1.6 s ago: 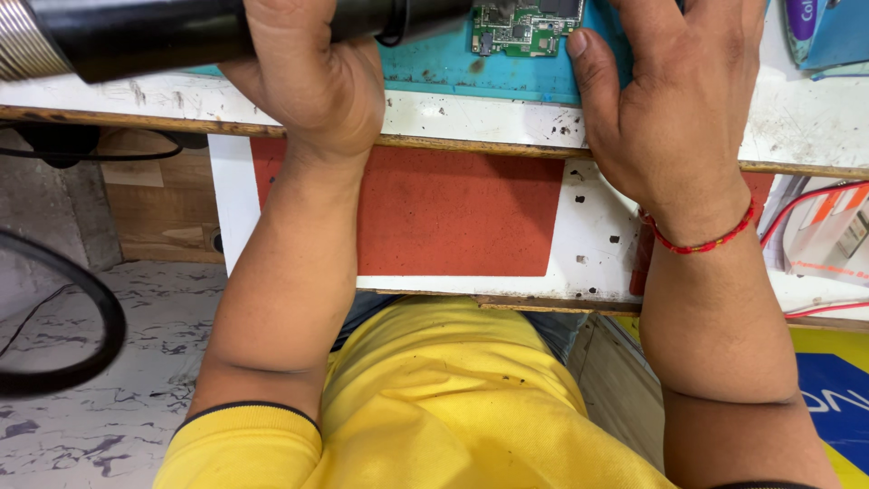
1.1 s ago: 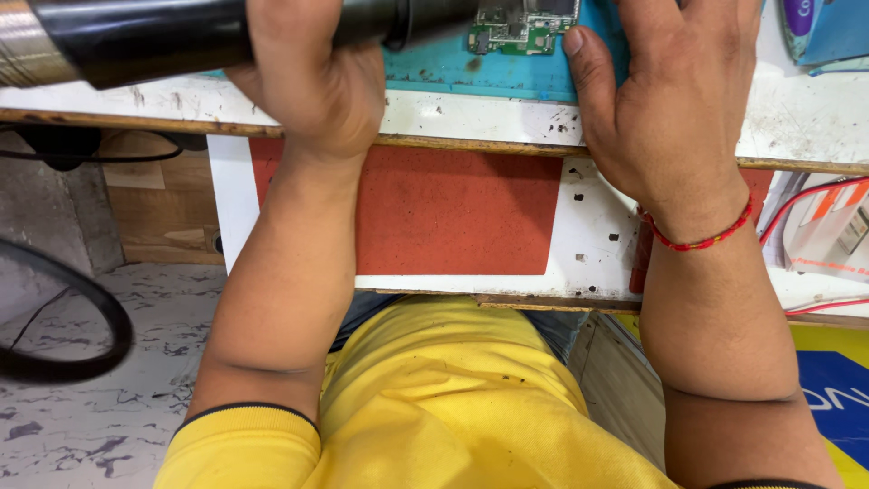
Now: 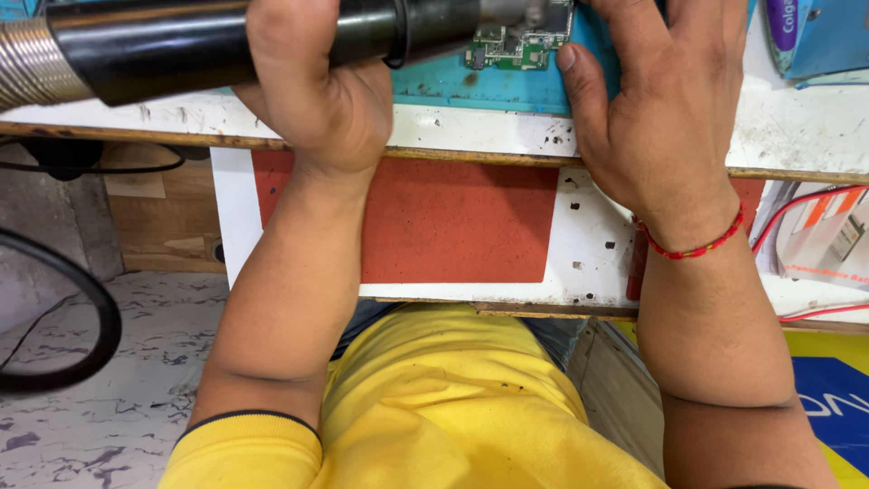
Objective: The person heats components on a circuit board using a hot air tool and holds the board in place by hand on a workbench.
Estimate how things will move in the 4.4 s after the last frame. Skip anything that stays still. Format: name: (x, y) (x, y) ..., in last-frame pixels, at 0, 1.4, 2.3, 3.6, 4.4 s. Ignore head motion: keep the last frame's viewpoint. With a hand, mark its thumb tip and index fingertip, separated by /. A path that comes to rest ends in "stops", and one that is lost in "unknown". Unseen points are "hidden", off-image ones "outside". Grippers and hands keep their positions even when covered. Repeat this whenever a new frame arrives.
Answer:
left hand: (336, 12)/(347, 0) (332, 2)/outside (329, 19)/(331, 22) (330, 10)/(343, 1) (326, 9)/outside

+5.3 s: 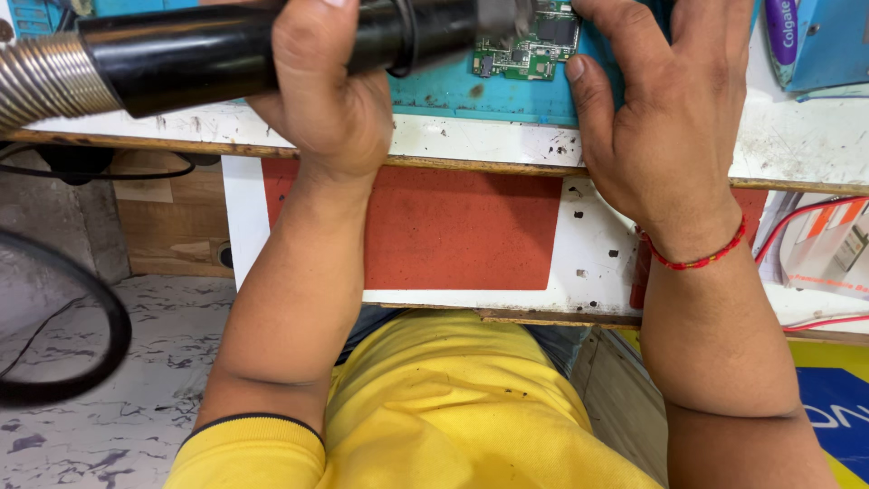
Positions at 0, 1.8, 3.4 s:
black hot air gun with hose: (285, 49) (277, 27) (299, 50)
left hand: (343, 14)/(341, 13) outside (373, 42)/(385, 33)
right hand: (598, 84)/(595, 34) (539, 293)/(555, 269) (592, 86)/(597, 41)

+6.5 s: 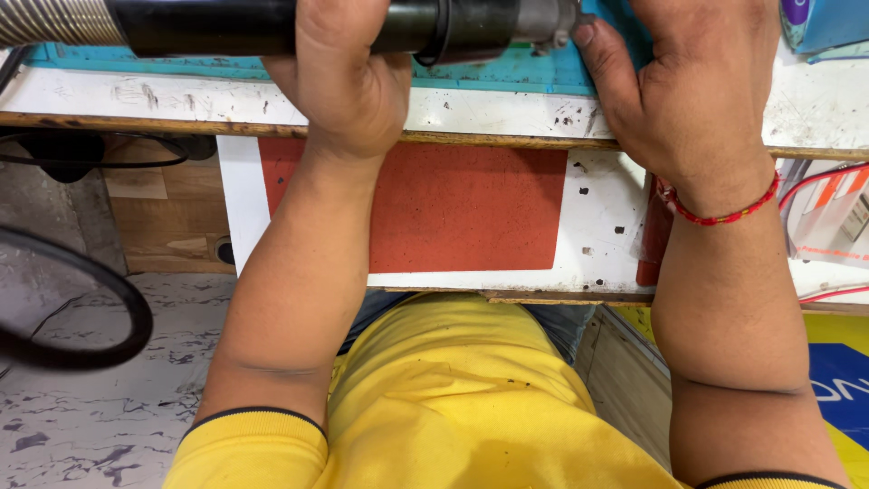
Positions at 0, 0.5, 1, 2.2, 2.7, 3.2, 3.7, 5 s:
black hot air gun with hose: (310, 22) (308, 17) hidden (295, 7) (278, 24) (321, 25) (306, 22) (289, 13)
right hand: (615, 55)/(622, 18) (617, 54)/(623, 17) (607, 48)/outside (598, 56)/outside (605, 52)/outside (608, 49)/outside stops

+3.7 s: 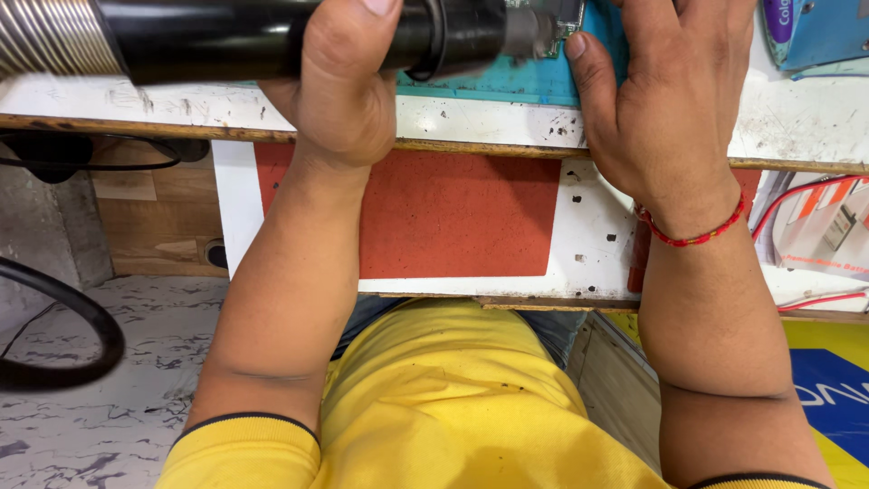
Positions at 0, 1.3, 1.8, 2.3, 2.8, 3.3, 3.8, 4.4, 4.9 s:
black hot air gun with hose: (306, 34) (288, 25) (308, 20) (330, 16) (324, 15) (329, 15) (314, 4) (320, 18) (329, 12)
left hand: (362, 16)/(367, 5) (353, 5)/outside outside outside outside outside outside outside outside
right hand: (602, 64)/(612, 5) (603, 67)/(613, 9) (600, 57)/outside (605, 52)/outside (604, 53)/outside stops

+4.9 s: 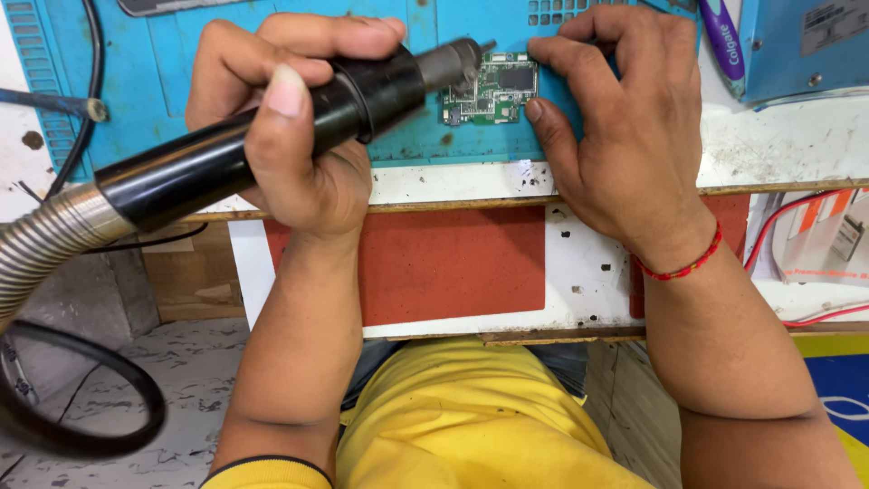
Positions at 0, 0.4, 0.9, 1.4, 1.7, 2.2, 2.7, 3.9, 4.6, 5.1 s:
black hot air gun with hose: (269, 137) (294, 156) (282, 144) (269, 148) (275, 140) (260, 136) (264, 137) (263, 136) (253, 136) (256, 140)
left hand: (298, 86)/(314, 74) (318, 100)/(331, 89) (306, 93)/(326, 81) (298, 96)/(320, 80) (300, 87)/(322, 75) (287, 87)/(312, 78) (295, 87)/(317, 77) (292, 87)/(316, 80) (286, 88)/(313, 79) (294, 97)/(317, 83)

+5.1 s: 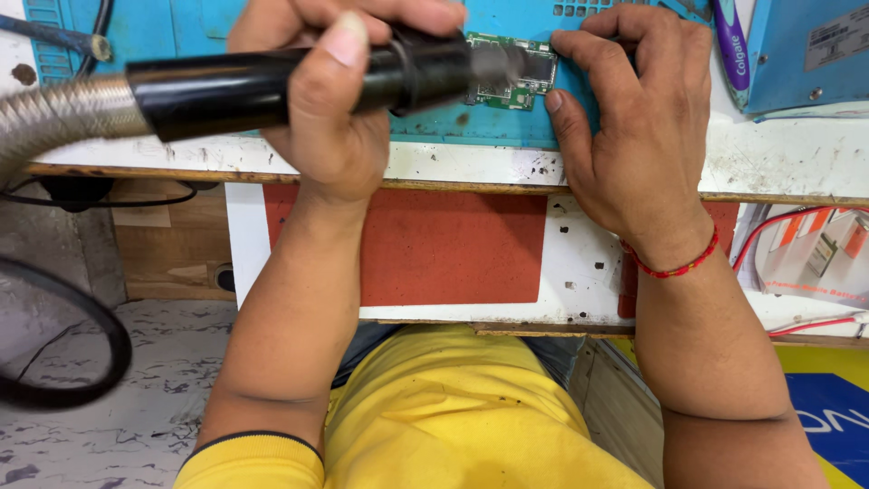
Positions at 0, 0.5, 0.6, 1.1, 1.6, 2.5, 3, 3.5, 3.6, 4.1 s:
black hot air gun with hose: (301, 87) (309, 84) (318, 99) (308, 90) (316, 96) (320, 99) (323, 95) (312, 98) (311, 96) (290, 77)
left hand: (350, 44)/(366, 38) (360, 45)/(375, 44) (369, 52)/(379, 59) (349, 38)/(368, 45) (361, 47)/(378, 44) (360, 48)/(375, 39) (365, 48)/(385, 45) (361, 44)/(377, 44) (363, 48)/(379, 46) (332, 26)/(355, 14)

